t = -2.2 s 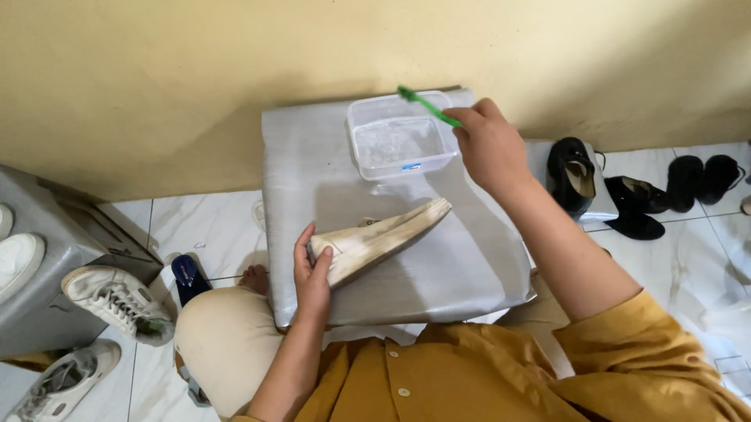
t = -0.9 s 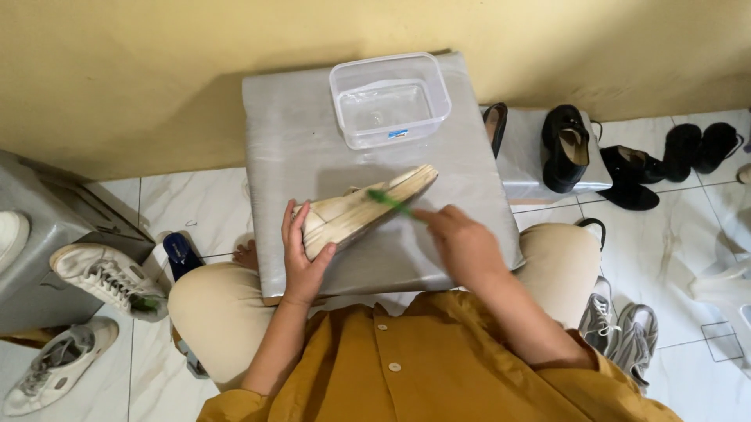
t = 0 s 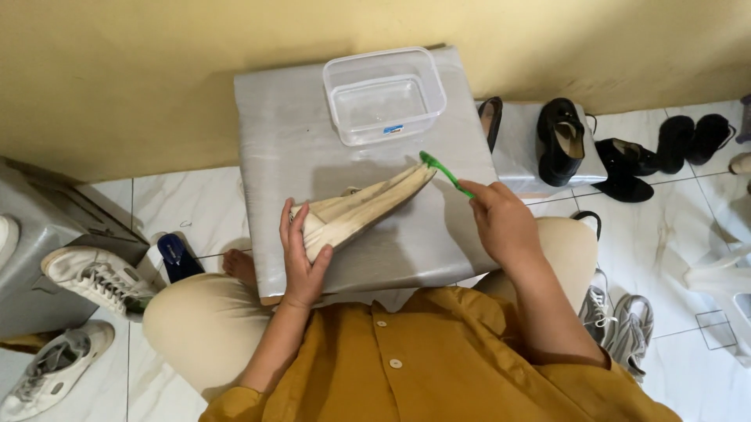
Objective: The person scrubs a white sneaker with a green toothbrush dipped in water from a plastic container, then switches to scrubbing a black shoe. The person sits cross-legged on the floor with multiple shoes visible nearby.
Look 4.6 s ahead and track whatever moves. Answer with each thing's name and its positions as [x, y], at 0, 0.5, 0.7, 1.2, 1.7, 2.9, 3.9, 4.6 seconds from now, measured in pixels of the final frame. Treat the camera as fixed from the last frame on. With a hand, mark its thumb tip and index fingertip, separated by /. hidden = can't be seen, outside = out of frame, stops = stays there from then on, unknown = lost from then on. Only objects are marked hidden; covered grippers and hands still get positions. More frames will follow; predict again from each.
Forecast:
green toothbrush: [451, 177] [362, 222] [408, 200] [343, 232] [383, 205] [341, 232] [369, 241] [455, 190]
right hand: [474, 203]/[462, 189] [401, 248]/[384, 230] [437, 229]/[423, 213] [385, 255]/[365, 244] [415, 231]/[401, 218] [381, 249]/[363, 240] [407, 259]/[388, 248] [472, 219]/[462, 197]

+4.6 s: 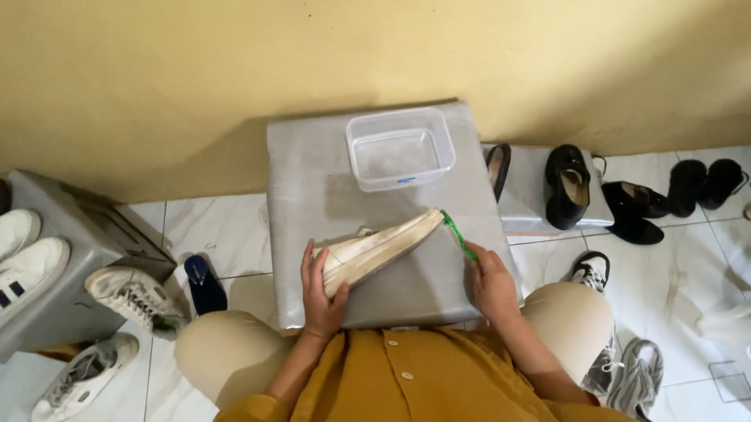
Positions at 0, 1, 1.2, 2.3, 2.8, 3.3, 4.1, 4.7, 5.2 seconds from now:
green toothbrush: [460, 237] [463, 232] [460, 225] [452, 225] [457, 237] [452, 234] [451, 237] [405, 252] [362, 277]
off-white canvas sneaker: [377, 252] [377, 251] [376, 253] [386, 269] [387, 257] [379, 254] [384, 248] stops
left hand: [349, 282]/[326, 248] [345, 284]/[326, 251] [345, 282]/[326, 249] [355, 316]/[332, 266] [335, 274]/[334, 258] [355, 294]/[332, 251] [361, 286]/[336, 244] [362, 280]/[337, 237] [356, 294]/[331, 255]
right hand: [475, 265]/[466, 244] [478, 259]/[474, 239] [476, 247]/[472, 227] [470, 245]/[462, 222] [474, 258]/[472, 236] [471, 267]/[468, 238] [472, 266]/[464, 245] [435, 274]/[422, 256] [399, 291]/[380, 276]

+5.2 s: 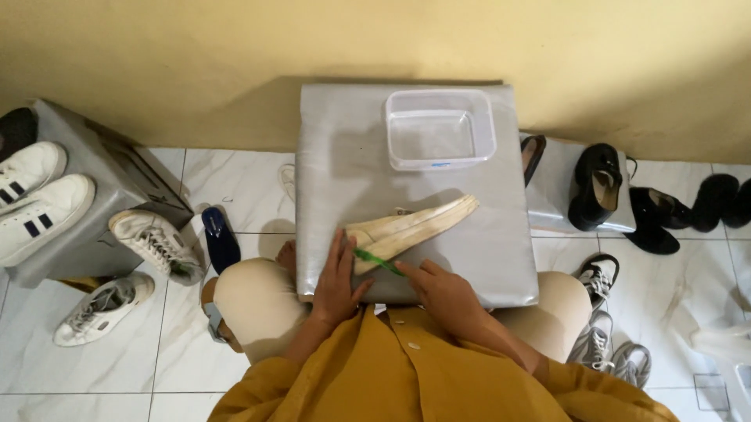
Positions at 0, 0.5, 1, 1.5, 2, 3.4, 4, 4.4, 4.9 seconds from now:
green toothbrush: [381, 263] [403, 262] [480, 237] [496, 229] [487, 230] [467, 226] [414, 229] [486, 208] [460, 203]
left hand: [372, 277]/[352, 237] [361, 271]/[350, 243] [359, 272]/[350, 243] [360, 268]/[347, 234] [359, 260]/[347, 228] stops
right hand: [416, 281]/[398, 264] [432, 290]/[418, 265] [499, 270]/[494, 246] [510, 258]/[507, 234] [502, 259]/[498, 239] [489, 255]/[480, 239] [448, 251]/[429, 236] [509, 212]/[510, 214] [473, 200]/[488, 211]

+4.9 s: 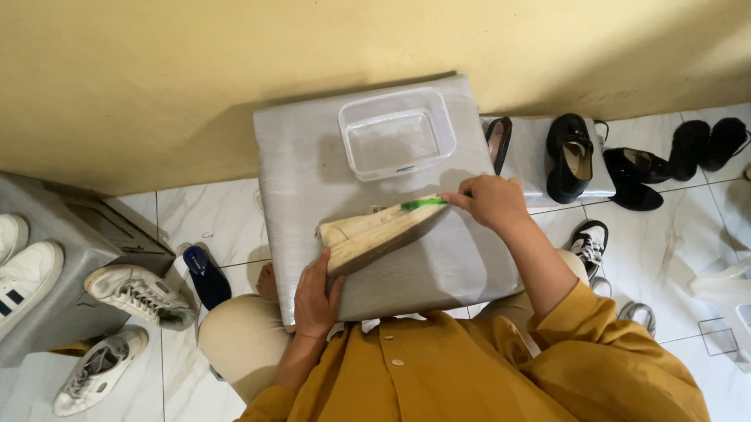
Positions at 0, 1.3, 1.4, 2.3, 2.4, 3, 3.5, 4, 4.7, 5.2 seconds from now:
green toothbrush: [432, 202] [454, 264] [455, 259] [473, 266] [497, 245] [487, 237] [483, 238] [508, 228] [435, 246] [310, 233]
off-white canvas sneaker: [381, 234] [403, 254] [401, 251] [416, 266] [415, 267] [395, 256] [396, 255] [396, 255] [351, 277] [136, 283]
left hand: [342, 275]/[326, 248] [371, 261]/[336, 218] [372, 256]/[335, 217] [388, 290]/[365, 255] [387, 295]/[365, 261] [372, 274]/[346, 262] [375, 267]/[341, 251] [372, 268]/[337, 250] [331, 300]/[291, 280] [145, 316]/[100, 331]
right hand: [444, 197]/[462, 205] [467, 261]/[481, 264] [470, 259]/[485, 261] [484, 267]/[497, 267] [510, 248]/[523, 260] [501, 243]/[511, 250] [495, 243]/[504, 245] [523, 237]/[530, 243] [454, 269]/[449, 256] [339, 259]/[329, 247]

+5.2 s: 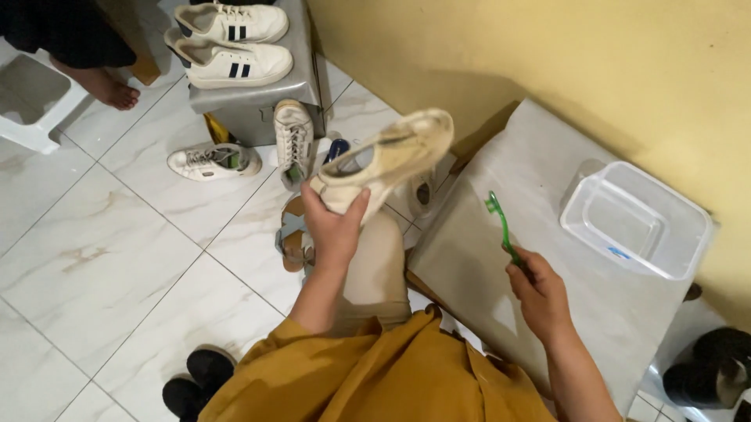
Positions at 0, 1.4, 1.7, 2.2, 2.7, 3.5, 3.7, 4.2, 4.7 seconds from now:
green toothbrush: [505, 229] [697, 379] [668, 342] [663, 344] [665, 385] [650, 333] [657, 327] [720, 370] [532, 303]
off-white canvas sneaker: [383, 162] hidden hidden hidden hidden hidden hidden hidden [342, 153]
black chunky loafer: [710, 368] [710, 368] [710, 368] [738, 356] [697, 395] [700, 352] [704, 347] outside [630, 295]
left hand: [371, 190]/[327, 173] [600, 362]/[633, 342] [594, 379]/[633, 365] [609, 377]/[632, 363] [606, 353]/[628, 343] [602, 346]/[615, 341] [604, 348]/[617, 342] [619, 317]/[635, 304] [504, 240]/[517, 226]
right hand: [513, 268]/[510, 251] [690, 403]/[694, 394] [671, 367]/[677, 357] [671, 378]/[683, 356] [660, 405]/[663, 400] [655, 362]/[662, 350] [656, 353]/[667, 341] [704, 387]/[707, 384] [546, 323]/[555, 289]

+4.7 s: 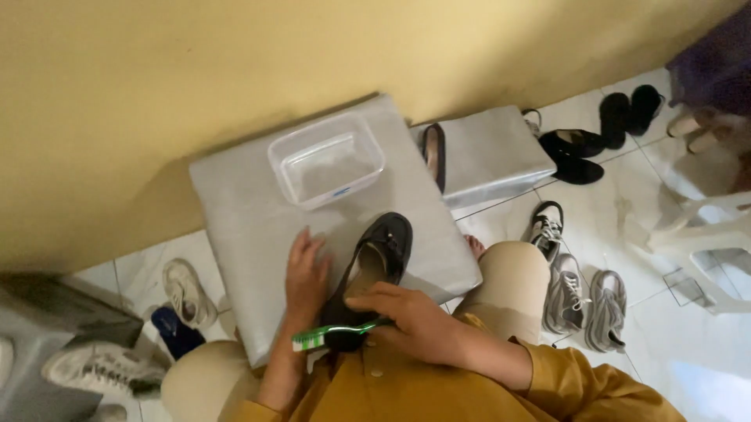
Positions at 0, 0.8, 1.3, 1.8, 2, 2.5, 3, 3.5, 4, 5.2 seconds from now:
green toothbrush: [344, 331] [328, 183] [310, 195] [363, 202] [359, 239] [347, 283] [359, 273] [361, 283] [338, 293] [352, 280]
black chunky loafer: [367, 279] [297, 330] [285, 345] [298, 323] [275, 315] [269, 316] stops
left hand: [327, 257]/[322, 240] [311, 375]/[285, 330] [311, 378]/[251, 336] [313, 365]/[246, 329] [283, 347]/[214, 319] [282, 348]/[217, 316] stops
right hand: [368, 331]/[348, 301] [369, 193]/[348, 186] [340, 193]/[321, 190] [392, 223]/[380, 208] [392, 264]/[377, 246] [384, 294]/[364, 284] [387, 285]/[369, 272] [391, 286]/[375, 278] [371, 289]/[355, 286] [384, 282]/[367, 275]

